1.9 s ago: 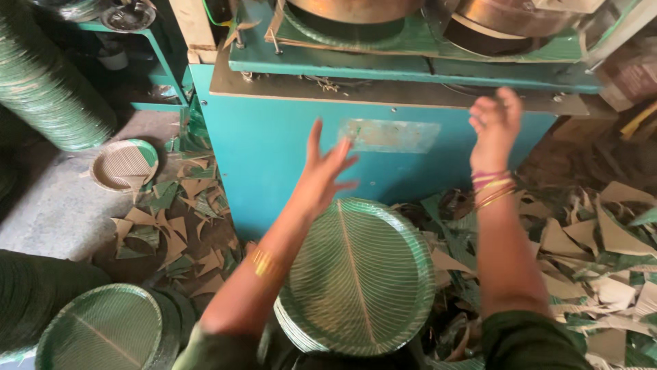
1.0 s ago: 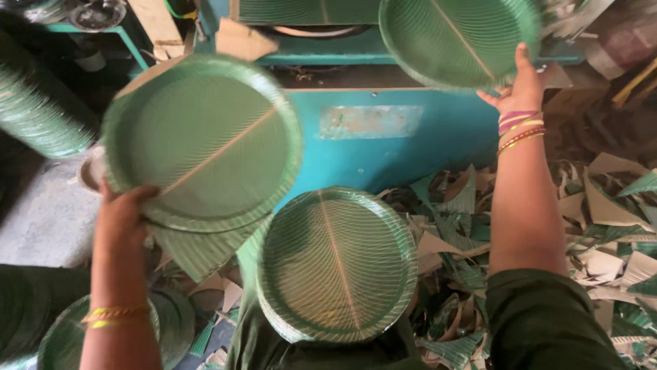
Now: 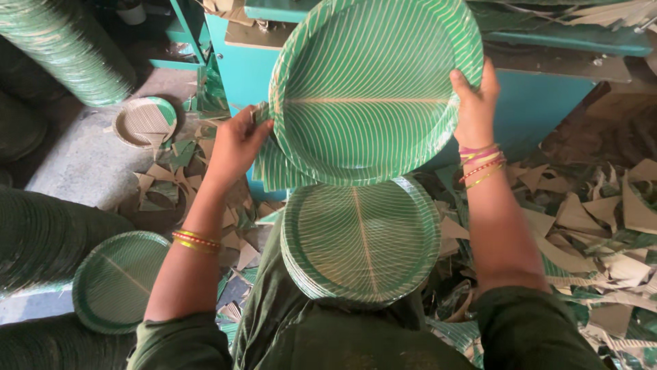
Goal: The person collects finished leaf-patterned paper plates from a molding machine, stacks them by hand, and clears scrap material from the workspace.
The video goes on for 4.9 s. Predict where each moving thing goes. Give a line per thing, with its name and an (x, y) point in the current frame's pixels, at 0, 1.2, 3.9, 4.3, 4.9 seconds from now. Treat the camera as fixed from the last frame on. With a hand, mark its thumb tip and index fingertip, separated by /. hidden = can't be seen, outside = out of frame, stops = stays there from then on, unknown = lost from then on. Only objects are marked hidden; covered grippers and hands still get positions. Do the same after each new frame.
stack of green paper plates: (360, 242) (354, 218) hidden hidden hidden
green leaf-patterned paper plate: (372, 95) (356, 211) hidden hidden hidden
green leaf-patterned paper plate: (378, 84) (359, 210) hidden hidden hidden
green leaf-patterned paper plate: hidden hidden outside (310, 128) (267, 150)
green striped paper trimming: hidden hidden hidden (387, 139) (301, 224)
left hand: (271, 123)/(262, 124) (311, 169)/(295, 148) (377, 24)/(349, 25) (275, 182)/(268, 179) (249, 188)/(235, 178)
right hand: (454, 72)/(465, 50) (424, 209)/(434, 184) (610, 31)/(607, 47) outside (528, 4)/outside

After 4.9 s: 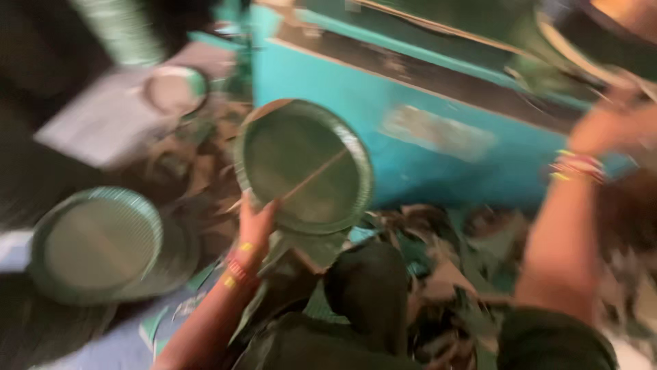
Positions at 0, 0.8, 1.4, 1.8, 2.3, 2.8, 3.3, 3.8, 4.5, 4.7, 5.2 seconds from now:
green leaf-patterned paper plate: (304, 168) (387, 179) (376, 201) (478, 203) (557, 200) (447, 181) hidden hidden hidden hidden hidden
green leaf-patterned paper plate: hidden hidden hidden hidden hidden hidden hidden hidden (445, 336) (444, 330) (449, 312)
green leaf-patterned paper plate: hidden hidden hidden hidden hidden hidden hidden hidden (614, 54) (610, 60) (490, 161)
green striped paper trimming: (318, 247) (356, 265) (336, 278) (359, 244) (369, 186) hidden hidden hidden hidden hidden hidden
left hand: (278, 200)/(267, 186) (339, 202)/(327, 171) (325, 211)/(318, 185) (406, 182)/(411, 154) (347, 150)/(340, 154) (347, 160)/(335, 141) (351, 184)/(353, 181) (408, 88)/(378, 81) (333, 150)/(372, 158) (350, 208)/(383, 206) (327, 330)/(349, 283)
right hand: (600, 93)/outside (518, 302)/(519, 285) (505, 282)/(518, 270) (538, 236)/(557, 216) (585, 269)/(580, 251) (409, 247)/(406, 240) (439, 280)/(439, 269) (640, 238)/outside outside outside (556, 149)/(561, 126)

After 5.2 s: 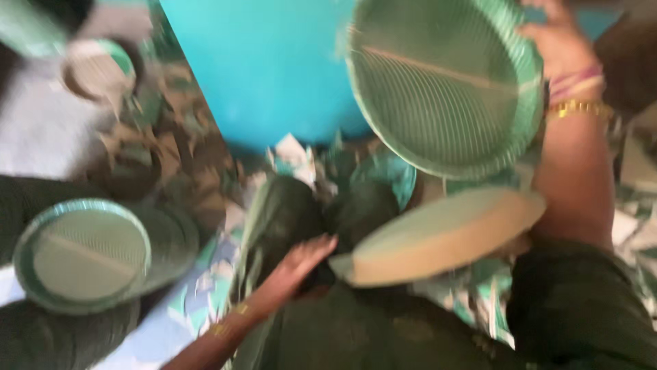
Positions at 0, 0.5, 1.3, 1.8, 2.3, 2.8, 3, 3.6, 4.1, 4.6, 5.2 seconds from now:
green leaf-patterned paper plate: (443, 236) (446, 214) (368, 209) (354, 126) (341, 154) (351, 214) (353, 223) hidden hidden hidden hidden
green leaf-patterned paper plate: (447, 77) (464, 108) (371, 207) (354, 124) (341, 153) (352, 214) (354, 223) (348, 229) stops
green leaf-patterned paper plate: hidden hidden hidden hidden hidden hidden hidden hidden outside (249, 92) (226, 98)
green leaf-patterned paper plate: hidden hidden hidden hidden hidden hidden hidden hidden hidden outside (356, 91)
green striped paper trimming: hidden hidden (435, 280) (451, 113) (488, 108) hidden hidden hidden hidden hidden hidden
left hand: (328, 293)/(335, 246) (364, 226)/(352, 200) (320, 179)/(299, 157) (306, 161)/(309, 157) (275, 181)/(274, 163) (302, 184)/(294, 163) (301, 188)/(292, 171) (287, 19)/(278, 9) outside (191, 83)/(159, 50) (160, 110)/(129, 67)
right hand: (517, 40)/(519, 11) (538, 94)/(531, 71) (419, 172)/(422, 143) (340, 239)/(318, 212) (514, 152)/(516, 133) (429, 200)/(432, 178) (422, 211)/(421, 195) (521, 95)/(510, 85) outside outside (446, 30)/(449, 5)

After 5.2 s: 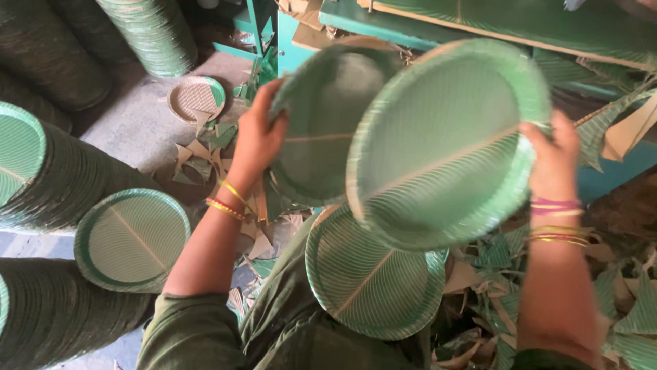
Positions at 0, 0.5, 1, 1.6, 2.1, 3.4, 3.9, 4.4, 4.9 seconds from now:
green leaf-patterned paper plate: (334, 123) (425, 150) (448, 123) (476, 91) (383, 247) hidden hidden hidden hidden
green leaf-patterned paper plate: (450, 144) (416, 150) (439, 125) (469, 92) (388, 244) (505, 210) (393, 253) stops
green leaf-patterned paper plate: hidden hidden hidden hidden hidden hidden hidden (457, 28) (315, 116)
green leaf-patterned paper plate: hidden hidden hidden hidden hidden hidden hidden (638, 64) (540, 106)
left hand: (284, 116)/(281, 81) (323, 147)/(319, 140) (313, 113)/(265, 79) (375, 120)/(367, 112) (338, 212)/(332, 187) (334, 210)/(329, 200) (427, 69)/(388, 70) (425, 57)/(396, 42) (272, 134)/(241, 99)
right hand: (523, 127)/(530, 109) (500, 137)/(511, 126) (549, 163)/(548, 159) (438, 189)/(439, 186) (555, 281)/(568, 276) (545, 285)/(566, 277) (616, 155)/(625, 145) outside (618, 129)/(639, 119)

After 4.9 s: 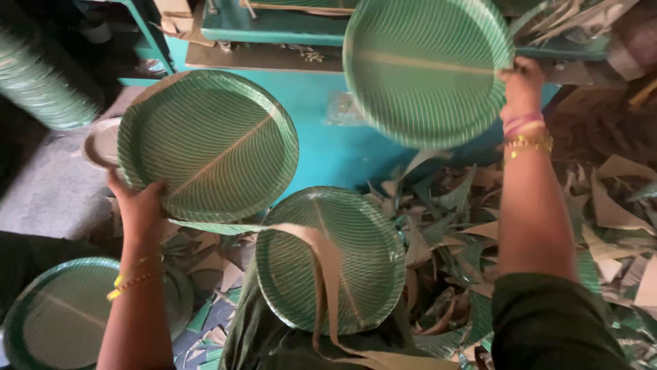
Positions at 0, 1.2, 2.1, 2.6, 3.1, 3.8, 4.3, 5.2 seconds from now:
green leaf-patterned paper plate: (208, 146) (647, 144) (310, 246) hidden hidden hidden hidden hidden
green leaf-patterned paper plate: (429, 64) (651, 138) (312, 242) (321, 221) (320, 222) (319, 223) (325, 250) (325, 250)
bunch of green and brown paper scraps: (549, 23) (549, 23) (549, 23) outside outside (513, 21) hidden hidden
green leaf-patterned paper plate: hidden hidden hidden hidden hidden hidden outside (249, 134)
left hand: (166, 181)/(109, 157) (454, 113)/(405, 89) (251, 234)/(237, 213) (255, 229)/(246, 205) unknown
right hand: (499, 66)/(513, 51) outside (565, 69)/(621, 12) outside outside (511, 116)/(499, 107) (520, 114)/(529, 97) (510, 102)/(521, 85)

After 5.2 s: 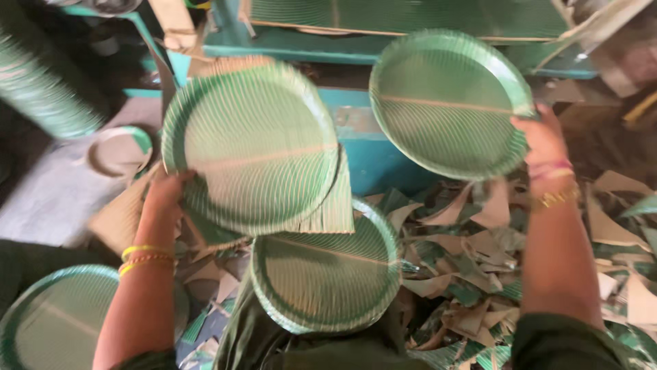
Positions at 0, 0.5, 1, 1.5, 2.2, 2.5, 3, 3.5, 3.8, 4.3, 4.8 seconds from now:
green leaf-patterned paper plate: (251, 147) (332, 153) (403, 136) (535, 170) (474, 200) (504, 175) (320, 247) (333, 259) (328, 268) hidden hidden
green leaf-patterned paper plate: (452, 105) (338, 142) (408, 131) (540, 165) (477, 195) (515, 171) (320, 244) (333, 256) (328, 265) stops
green striped paper scrap strip: hidden (454, 110) (454, 110) (454, 110) (454, 110) (454, 110) (454, 110) (454, 110) (459, 89) hidden hidden
green leaf-patterned paper plate: hidden hidden hidden hidden hidden hidden hidden hidden hidden (326, 3) (326, 67)
left hand: (193, 169)/(188, 158) (253, 165)/(251, 147) (303, 142)/(299, 153) (357, 109)/(327, 75) (421, 124)/(420, 132) (342, 95)/(327, 85) (288, 191)/(277, 181) (282, 199)/(280, 203) (282, 205)/(276, 203) (316, 48)/(286, 61) (275, 97)/(260, 93)
right hand: (513, 119)/(525, 102) (412, 128)/(416, 102) (478, 146)/(492, 127) (583, 213)/(614, 201) (537, 220)/(560, 204) (531, 231)/(564, 220) (384, 232)/(390, 212) (421, 198)/(429, 181) (454, 89)/(493, 72) (463, 134)/(462, 115) (535, 64)/(569, 58)

